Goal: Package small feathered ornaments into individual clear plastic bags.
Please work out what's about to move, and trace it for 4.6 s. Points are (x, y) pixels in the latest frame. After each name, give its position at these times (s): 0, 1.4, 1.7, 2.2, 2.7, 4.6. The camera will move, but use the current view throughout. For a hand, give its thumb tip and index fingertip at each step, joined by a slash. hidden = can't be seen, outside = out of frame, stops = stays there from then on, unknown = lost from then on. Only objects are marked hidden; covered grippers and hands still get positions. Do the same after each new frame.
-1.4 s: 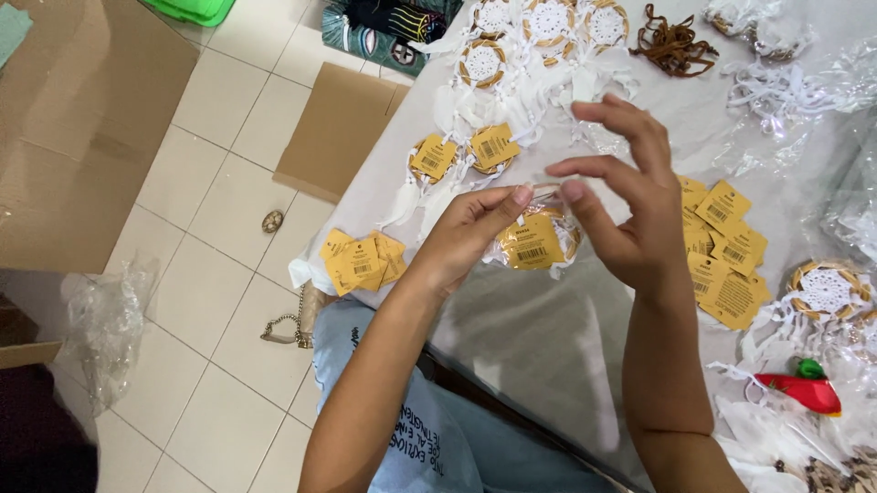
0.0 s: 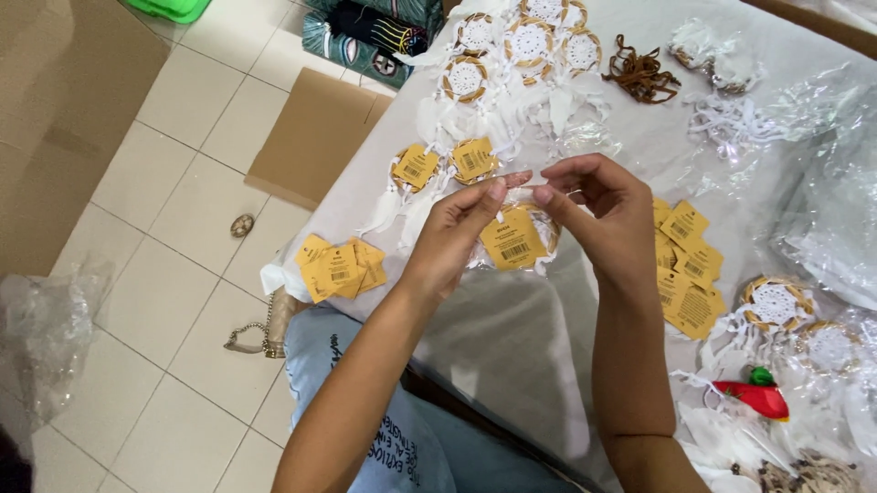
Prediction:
bagged dreamcatcher with yellow tag: (517, 236) (531, 247) (530, 246) (528, 246) (531, 249) (501, 209)
left hand: (504, 181)/(519, 171) (506, 219)/(503, 228) (507, 227)/(500, 233) (508, 227)/(503, 224) (518, 230)/(514, 217) (501, 203)/(504, 190)
right hand: (525, 196)/(545, 172) (567, 230)/(573, 222) (565, 237)/(572, 242) (576, 232)/(573, 237) (580, 235)/(575, 237) outside

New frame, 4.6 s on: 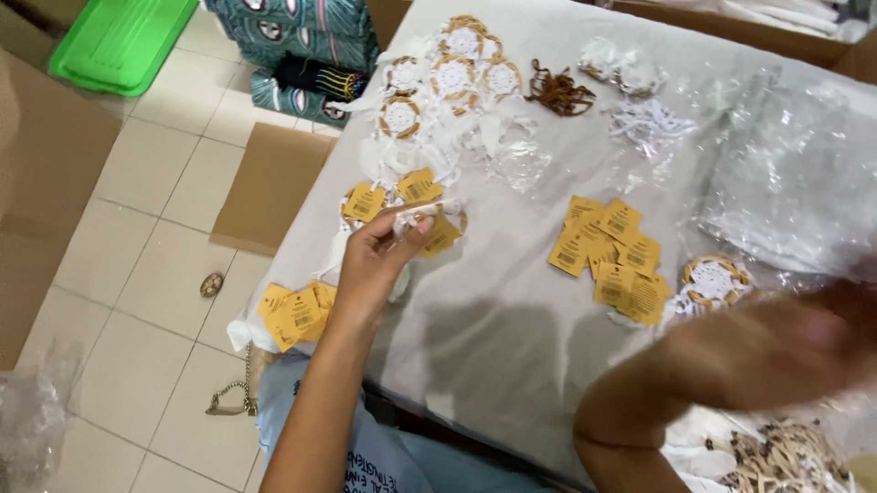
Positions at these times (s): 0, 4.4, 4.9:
bagged dreamcatcher with yellow tag: (433, 229) (583, 54) (583, 54)
right hand: (789, 334)/(788, 285) (634, 92)/(651, 76) (553, 361)/(532, 328)

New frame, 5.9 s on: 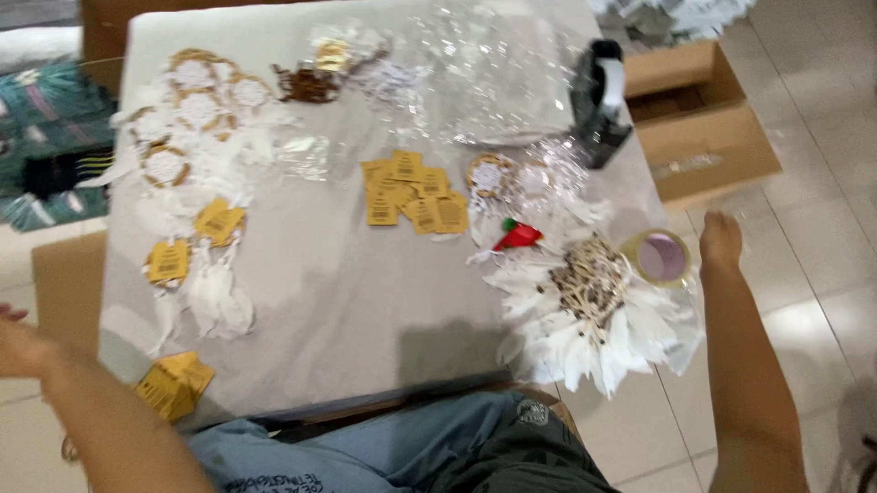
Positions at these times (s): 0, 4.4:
left hand: outside/(7, 319) (4, 205)/outside
right hand: (712, 215)/(703, 227) (664, 161)/(675, 154)

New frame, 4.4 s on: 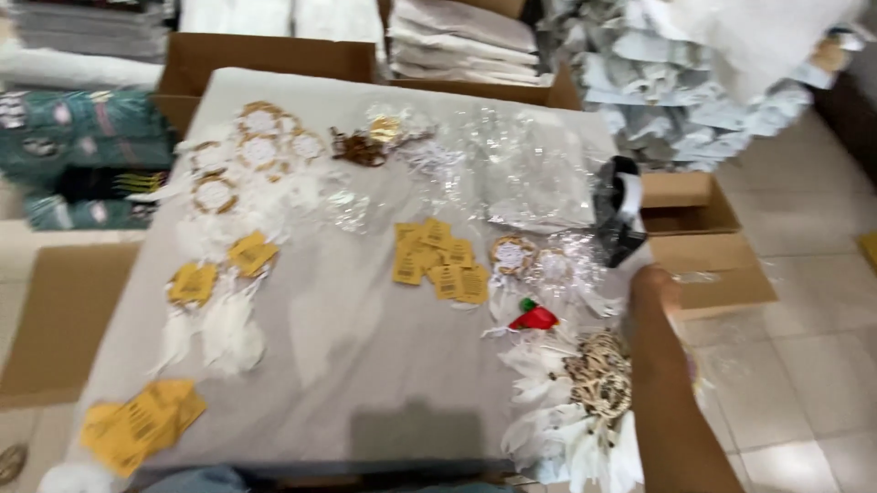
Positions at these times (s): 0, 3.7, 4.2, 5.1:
white feathered dreamcatcher with yellow tag: (251, 255) (312, 226) (354, 232) (359, 222)
left hand: (39, 219)/(28, 213) (318, 262)/(298, 228) (348, 259)/(335, 230) (343, 244)/(337, 237)
right hand: (656, 280)/(667, 276) (595, 222)/(597, 208) (364, 214)/(361, 218) (369, 214)/(374, 212)

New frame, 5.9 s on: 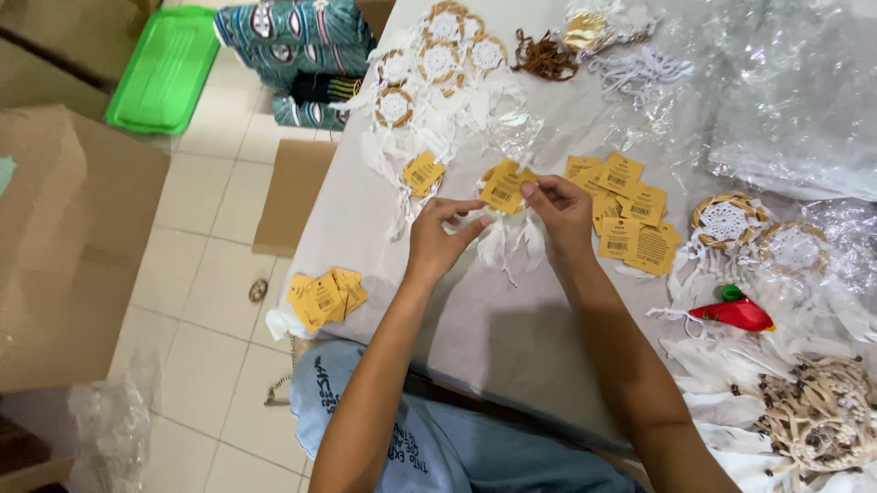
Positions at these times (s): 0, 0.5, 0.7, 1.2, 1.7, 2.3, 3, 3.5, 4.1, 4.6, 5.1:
left hand: (488, 222)/(479, 205) (497, 238)/(495, 230) (481, 234)/(482, 221) (476, 209)/(465, 204) (479, 212)/(469, 210) (477, 207)/(468, 206) (499, 236)/(492, 230) (481, 210)/(472, 209) (480, 217)/(474, 214) stops
right hand: (515, 183)/(526, 180) (515, 182)/(524, 186) (510, 183)/(518, 187) (499, 191)/(510, 189) (507, 187)/(511, 191) (513, 182)/(516, 190) (515, 178)/(516, 185) (510, 182)/(513, 188) (516, 180)/(513, 189) (508, 186)/(514, 190) (507, 186)/(512, 189)

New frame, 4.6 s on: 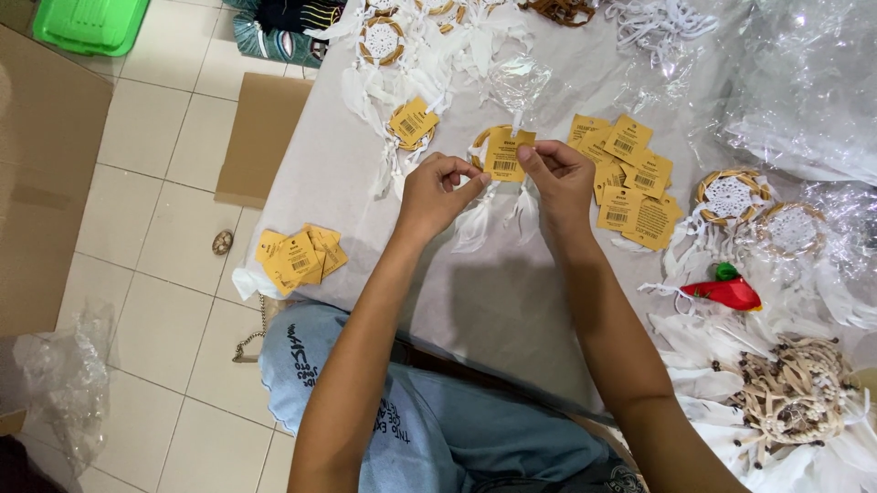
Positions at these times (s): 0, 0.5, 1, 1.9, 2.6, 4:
white feathered dreamcatcher with yellow tag: (504, 155) (503, 155) (502, 157) (486, 195) (497, 205) (504, 216)
left hand: (484, 180)/(480, 177) (483, 179)/(477, 176) (484, 181)/(477, 178) (493, 177)/(492, 165) (505, 194)/(505, 179) (519, 210)/(521, 190)
right hand: (517, 143)/(522, 147) (517, 143)/(520, 147) (516, 144)/(520, 148) (507, 166)/(503, 170) (504, 172)/(509, 169) (536, 141)/(537, 139)

